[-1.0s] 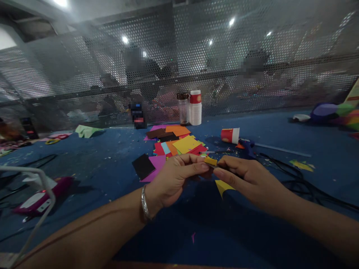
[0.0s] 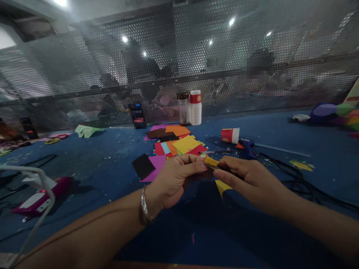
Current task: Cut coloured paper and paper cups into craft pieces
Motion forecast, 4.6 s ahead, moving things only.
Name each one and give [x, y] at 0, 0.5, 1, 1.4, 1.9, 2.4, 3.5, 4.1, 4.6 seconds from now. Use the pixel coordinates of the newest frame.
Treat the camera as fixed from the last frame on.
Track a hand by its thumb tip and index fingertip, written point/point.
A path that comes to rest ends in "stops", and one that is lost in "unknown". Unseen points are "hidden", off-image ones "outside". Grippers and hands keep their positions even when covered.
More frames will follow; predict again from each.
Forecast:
dark-handled scissors: [223, 169] [223, 168] [222, 166] [221, 159] [224, 166] [224, 165] [221, 172] stops
stack of small yellow paper pieces: [211, 161] [211, 161] [207, 159] [203, 160] [209, 172] [212, 173] [201, 185] stops
left hand: [213, 166]/[207, 166] [213, 166]/[209, 166] [208, 162]/[204, 166] [202, 164]/[196, 165] [210, 175]/[206, 167] [214, 173]/[212, 164] [198, 180]/[199, 182] [184, 181]/[182, 169] [172, 190]/[176, 175]
right hand: [213, 170]/[222, 182] [213, 170]/[226, 183] [212, 168]/[223, 180] [214, 161]/[227, 174] [211, 170]/[215, 177] [211, 170]/[218, 180] [222, 177]/[220, 175] stops

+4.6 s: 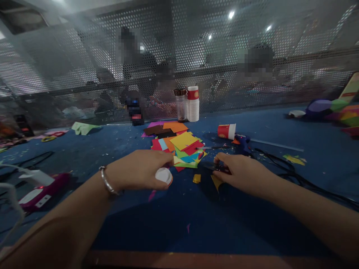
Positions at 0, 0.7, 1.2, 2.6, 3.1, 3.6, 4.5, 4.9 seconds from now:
dark-handled scissors: [219, 169] hidden hidden [226, 173] stops
cut paper cup with yellow disc: [164, 177] [196, 164] [203, 165] [201, 157] [199, 154] [191, 156] [192, 152] [191, 151]
blue hot glue gun: [243, 143] [243, 143] [243, 143] [250, 135] [260, 129] [275, 121] [275, 126] [262, 138]
left hand: [168, 184]/[172, 170] [200, 174]/[203, 142] [211, 178]/[201, 152] [196, 153]/[195, 152] [193, 154]/[193, 150] [191, 149]/[190, 148] [198, 163]/[193, 141] [197, 166]/[193, 141]
right hand: [217, 171]/[216, 167] [206, 166]/[209, 168] [207, 164]/[208, 169] [252, 135]/[254, 140] unknown

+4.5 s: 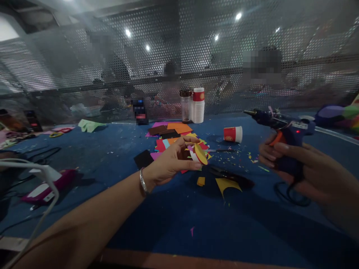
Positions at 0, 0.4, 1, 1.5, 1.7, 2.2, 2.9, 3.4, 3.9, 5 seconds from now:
blue hot glue gun: [285, 133] [271, 145] [257, 162] [254, 166] [255, 167] [254, 168] [253, 170] [255, 168] [258, 162] [255, 164]
left hand: [204, 167]/[199, 144] [202, 169]/[198, 143] [202, 170]/[200, 144] [204, 172]/[203, 146] [204, 173]/[205, 147] [204, 174]/[205, 148] [202, 174]/[207, 150] [202, 172]/[204, 145] [200, 169]/[201, 144] [199, 171]/[203, 146]
right hand: [267, 146]/[266, 145] [254, 164]/[257, 159] [247, 176]/[242, 178] [247, 177]/[243, 184] [248, 178]/[249, 190] [248, 179]/[242, 184] [246, 180]/[240, 186] [247, 178]/[244, 183] [248, 172]/[244, 179] [253, 174]/[248, 186]

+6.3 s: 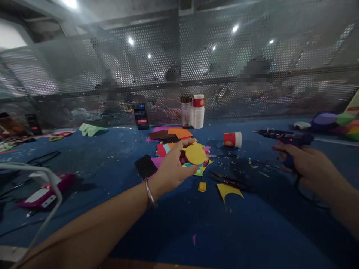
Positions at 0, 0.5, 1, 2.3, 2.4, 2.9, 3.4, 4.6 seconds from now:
cut paper cup with yellow disc: [195, 154] [194, 155] [194, 156] [190, 155] stops

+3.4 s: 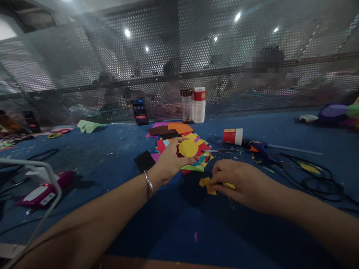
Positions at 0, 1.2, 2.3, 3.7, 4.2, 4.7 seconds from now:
cut paper cup with yellow disc: [188, 149] [190, 150] [195, 152] [202, 156] [188, 147] [188, 146]
left hand: [199, 161]/[190, 141] [202, 162]/[191, 142] [209, 164]/[195, 144] [216, 173]/[206, 151] [201, 157]/[193, 140] [201, 156]/[193, 140]
right hand: [215, 187]/[212, 192] [216, 188]/[214, 191] [207, 164]/[210, 167] [214, 167]/[205, 166] [215, 167]/[209, 167] [210, 189]/[209, 190]

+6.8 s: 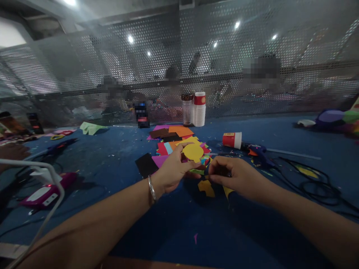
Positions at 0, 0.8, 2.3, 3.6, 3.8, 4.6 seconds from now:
cut paper cup with yellow disc: [193, 152] [193, 148] [204, 171] [201, 175] [198, 169] [203, 178]
left hand: [204, 162]/[196, 146] [207, 157]/[199, 144] [205, 187]/[216, 165] [206, 184]/[209, 171] [210, 175]/[207, 162] [205, 185]/[209, 164]
right hand: [212, 178]/[212, 179] [207, 164]/[211, 165] [216, 181]/[206, 163] [214, 186]/[204, 171] [214, 174]/[207, 161] [208, 172]/[207, 174]

